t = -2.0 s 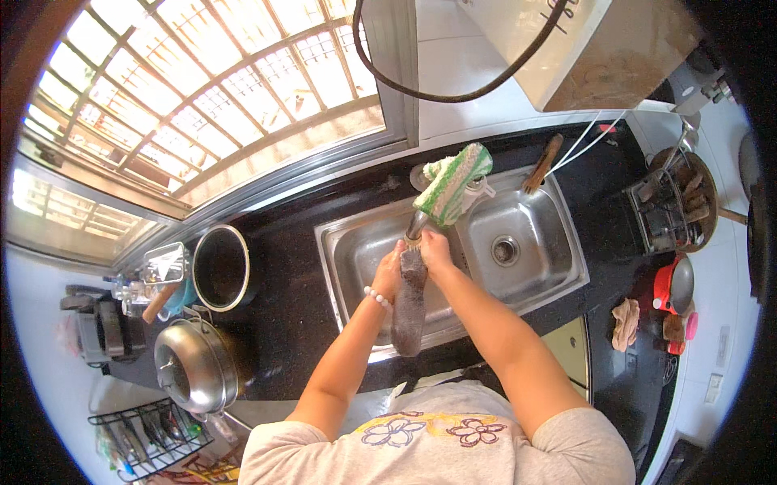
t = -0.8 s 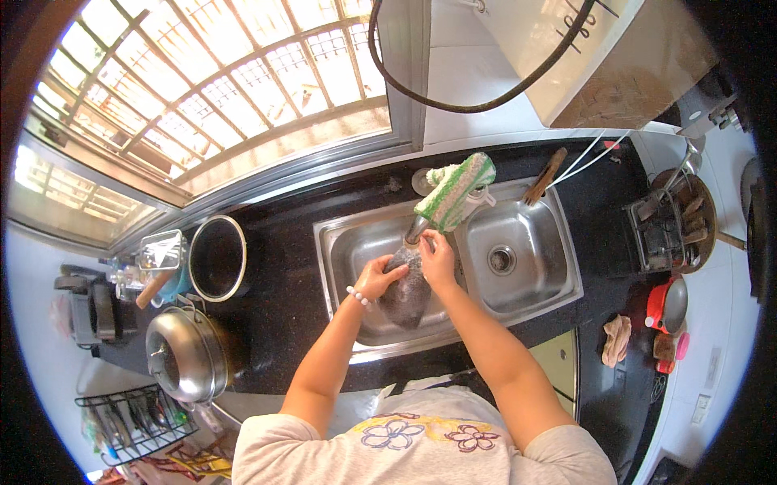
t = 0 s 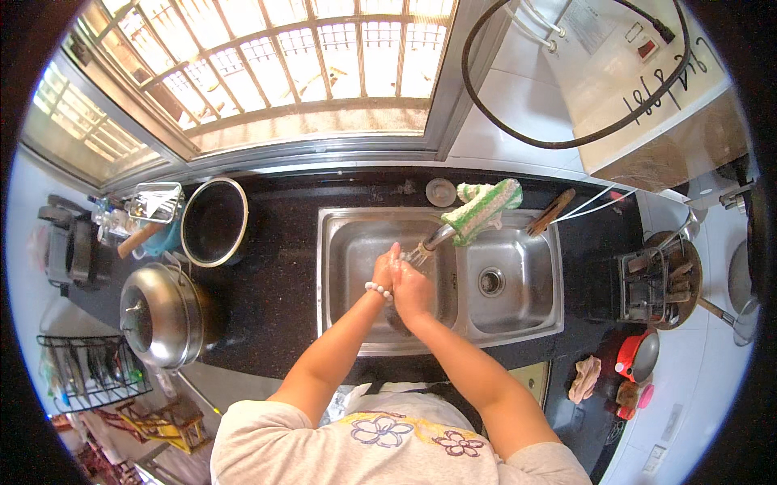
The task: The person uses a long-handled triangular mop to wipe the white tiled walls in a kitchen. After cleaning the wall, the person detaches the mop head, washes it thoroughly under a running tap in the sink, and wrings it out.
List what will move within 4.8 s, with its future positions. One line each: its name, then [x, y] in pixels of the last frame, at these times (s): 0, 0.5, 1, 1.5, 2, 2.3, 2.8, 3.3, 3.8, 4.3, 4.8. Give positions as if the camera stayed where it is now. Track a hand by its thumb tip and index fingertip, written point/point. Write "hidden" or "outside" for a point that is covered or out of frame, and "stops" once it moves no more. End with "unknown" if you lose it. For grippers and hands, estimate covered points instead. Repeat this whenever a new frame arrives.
gray cloth mop head: [398, 313] [405, 312] [405, 313] [398, 299] [404, 279] [406, 305] [418, 311] [417, 312] [413, 277] [407, 306] [424, 312]
left hand: [400, 254]/[405, 258] [417, 258]/[416, 258] [419, 259]/[421, 263] [418, 251]/[417, 253] [400, 253]/[402, 250] [409, 251]/[415, 262] [421, 263]/[423, 261] [427, 258]/[427, 258] [409, 259]/[409, 255] [406, 259]/[424, 267] [424, 253]/[433, 259]
right hand: [401, 260]/[404, 267] [423, 257]/[424, 265] [416, 262]/[420, 267] [423, 259]/[430, 252] [416, 255]/[420, 247] [404, 271]/[408, 272] [421, 250]/[424, 261] [420, 252]/[422, 261] [437, 248]/[438, 254] [399, 261]/[409, 272] [428, 247]/[431, 257]

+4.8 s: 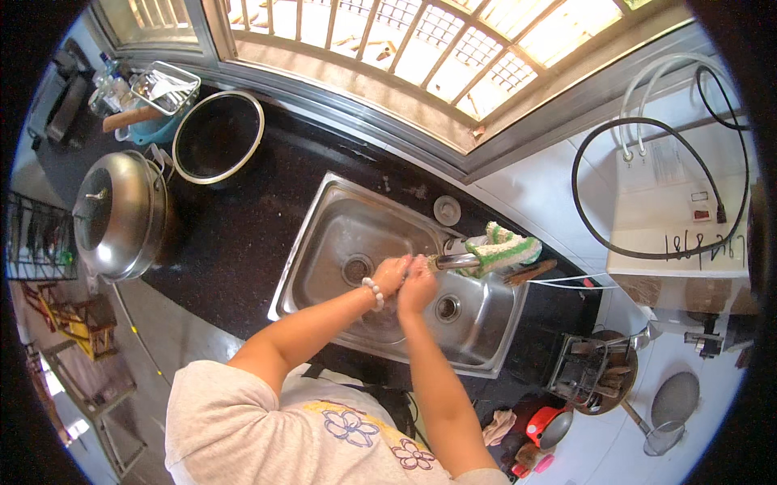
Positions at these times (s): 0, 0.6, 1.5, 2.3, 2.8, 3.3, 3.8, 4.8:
gray cloth mop head: [386, 313] [390, 291] [368, 311] [368, 308] [359, 307] [366, 313] [378, 321] [364, 301]
left hand: [408, 258]/[411, 265] [400, 241]/[405, 258] [388, 273]/[390, 250] [385, 292]/[378, 282] [373, 287]/[368, 279] [380, 274]/[380, 267] [389, 265]/[395, 276] [367, 274]/[369, 275]
right hand: [417, 255]/[413, 264] [417, 260]/[408, 264] [384, 295]/[378, 280] [483, 265]/[477, 262] [491, 258]/[480, 253] [393, 284]/[392, 274] [394, 267]/[396, 272] [391, 279]/[390, 282]

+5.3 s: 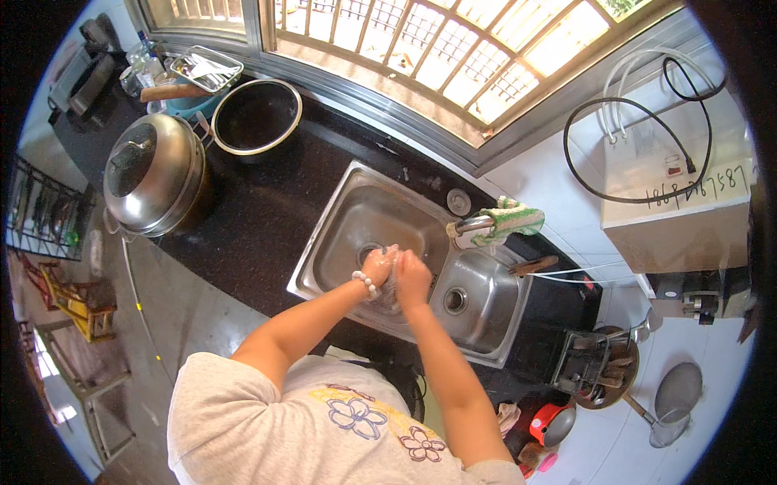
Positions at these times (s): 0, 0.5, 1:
left hand: [397, 248]/[395, 257] [393, 227]/[393, 244] [395, 234]/[400, 251]

